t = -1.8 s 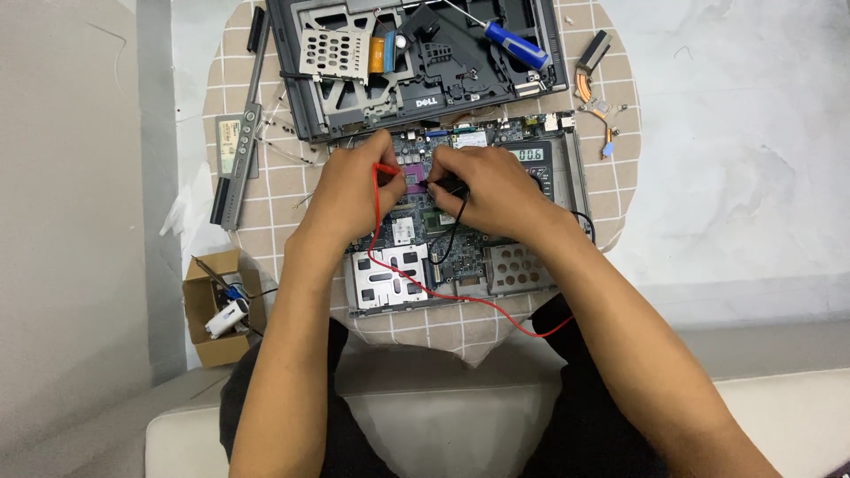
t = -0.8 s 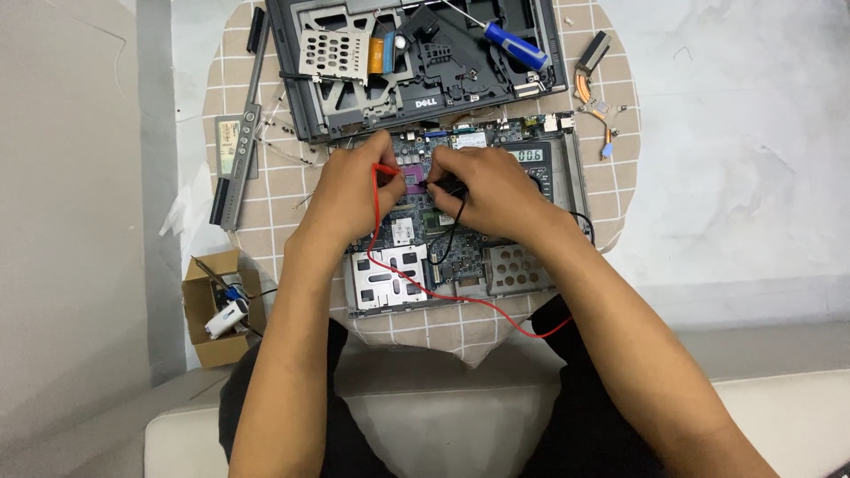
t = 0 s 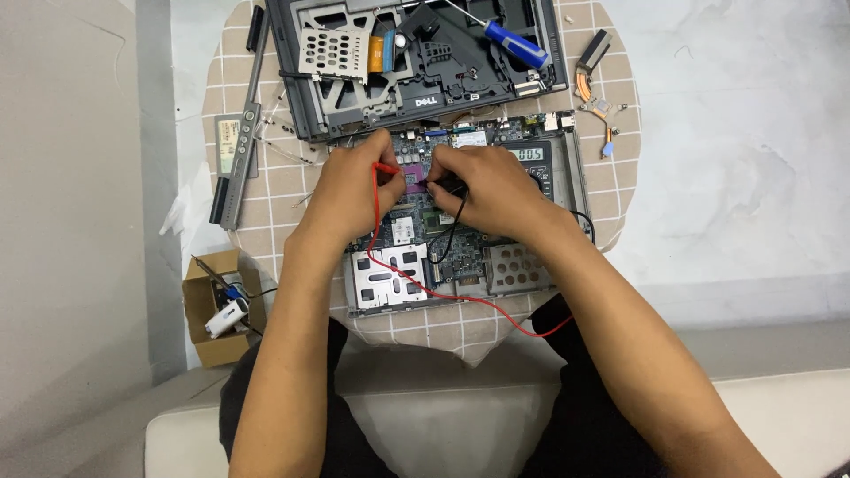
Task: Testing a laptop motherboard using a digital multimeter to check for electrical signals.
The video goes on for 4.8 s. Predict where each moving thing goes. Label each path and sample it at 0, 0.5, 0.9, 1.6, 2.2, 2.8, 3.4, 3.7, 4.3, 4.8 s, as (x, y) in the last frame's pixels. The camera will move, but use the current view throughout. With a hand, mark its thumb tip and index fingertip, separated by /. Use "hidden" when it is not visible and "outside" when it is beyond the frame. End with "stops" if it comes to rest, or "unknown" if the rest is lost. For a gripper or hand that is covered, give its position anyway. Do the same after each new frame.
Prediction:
red multimeter probe: (386, 167) (386, 168) (386, 169) (323, 171) (371, 152) (372, 153) (376, 159) (378, 160) (388, 165) (395, 170)
black multimeter probe: (446, 183) (446, 184) (446, 184) (492, 141) (487, 135) (451, 158) (449, 161) (450, 162) (448, 166) (434, 178)
left hand: (405, 182)/(393, 174) (405, 181)/(393, 174) (403, 183)/(394, 175) (356, 175)/(345, 166) (391, 159)/(392, 146) (389, 158)/(390, 153) (390, 167)/(391, 160) (392, 166)/(396, 160) (396, 168)/(400, 164) (399, 173)/(402, 167)
right hand: (433, 190)/(437, 184) (434, 189)/(437, 184) (436, 189)/(436, 181) (462, 151)/(462, 135) (462, 140)/(465, 128) (435, 165)/(429, 152) (432, 168)/(427, 156) (431, 170)/(428, 158) (433, 170)/(428, 158) (430, 179)/(431, 174)

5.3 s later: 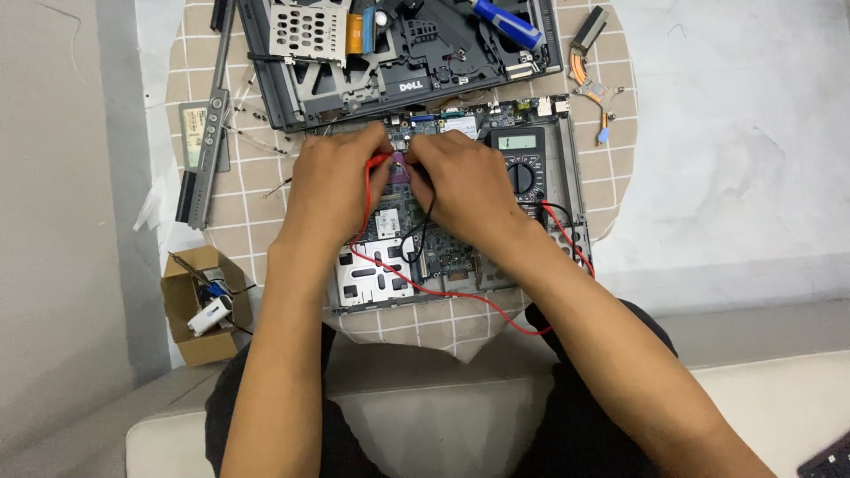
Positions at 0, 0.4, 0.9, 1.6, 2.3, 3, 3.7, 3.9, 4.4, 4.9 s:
red multimeter probe: (377, 161) (381, 172) (366, 170) (371, 170) (376, 169) (372, 170) (374, 166) (373, 167) (363, 160) (355, 162)
black multimeter probe: (418, 170) (422, 167) (433, 162) (429, 165) (426, 165) (445, 158) (432, 166) stops
left hand: (385, 164)/(388, 156) (386, 170)/(388, 165) (376, 167)/(377, 162) (380, 166)/(384, 162) (380, 167)/(387, 163) (379, 167)/(385, 161) (383, 167)/(386, 160) (381, 165)/(384, 158) (377, 164)/(377, 156) (373, 166)/(371, 158)
right hand: (413, 168)/(416, 166) (413, 168)/(417, 161) (420, 166)/(419, 151) (419, 166)/(418, 156) (417, 168)/(415, 158) (425, 161)/(429, 150) (425, 169)/(421, 160) (422, 168)/(421, 161) (422, 165)/(426, 155) (422, 164)/(426, 156)

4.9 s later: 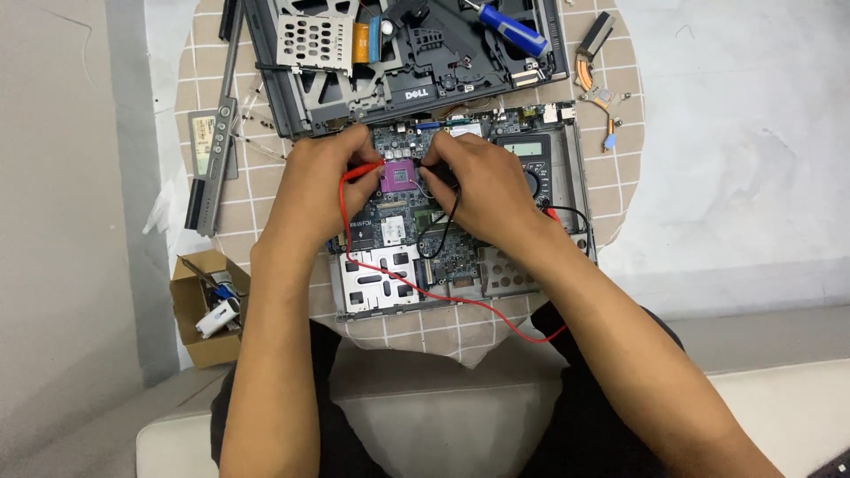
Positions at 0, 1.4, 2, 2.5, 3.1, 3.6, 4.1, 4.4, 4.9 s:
red multimeter probe: (361, 170) (365, 169) (352, 140) (361, 143) (364, 142) (365, 142) (373, 139) (378, 135) (372, 145)
left hand: (379, 174)/(377, 167) (378, 174)/(378, 166) (374, 151)/(369, 142) (375, 151)/(373, 142) (378, 150)/(373, 143) (379, 151)/(374, 144) (378, 149)/(378, 145) (397, 138)/(393, 134) (387, 145)/(385, 137)

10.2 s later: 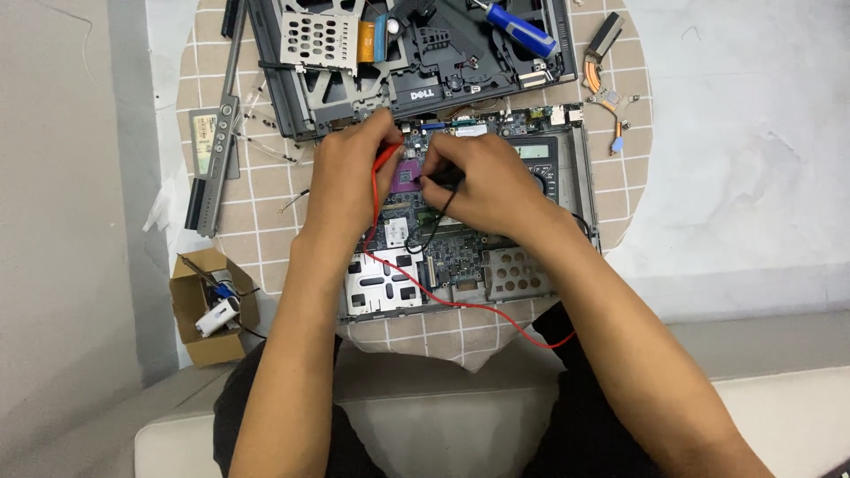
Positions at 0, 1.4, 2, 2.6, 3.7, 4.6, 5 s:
red multimeter probe: (386, 155) (385, 154) (384, 154) (386, 147) (511, 137) stops
black multimeter probe: (445, 178) (432, 146) (430, 151) (437, 170) (613, 139) (592, 130) (590, 123)
left hand: (398, 152)/(399, 145) (400, 148)/(398, 142) (402, 147)/(398, 139) (401, 147)/(400, 141) (522, 137)/(529, 126) (526, 136)/(531, 129) (520, 135)/(521, 133)
right hand: (421, 182)/(430, 176) (406, 158)/(411, 160) (405, 162)/(409, 165) (410, 179)/(414, 172) (587, 140)/(591, 128) (568, 135)/(571, 127) (566, 129)/(566, 120)

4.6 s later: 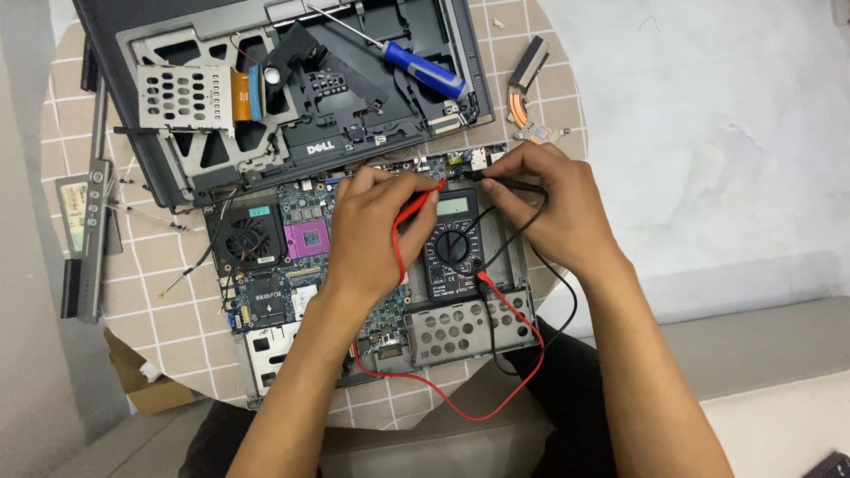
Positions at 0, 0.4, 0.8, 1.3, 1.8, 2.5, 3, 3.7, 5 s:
black multimeter probe: (510, 182) (508, 173) (507, 180) (523, 178) (552, 169) (546, 173) (540, 177) (528, 175) (503, 170)
right hand: (485, 189)/(488, 179) (483, 180)/(483, 169) (484, 190)/(482, 176) (497, 186)/(497, 170) (534, 165)/(530, 163) (526, 173)/(528, 169) (519, 185)/(520, 175) (510, 183)/(506, 169) (492, 176)/(483, 167)

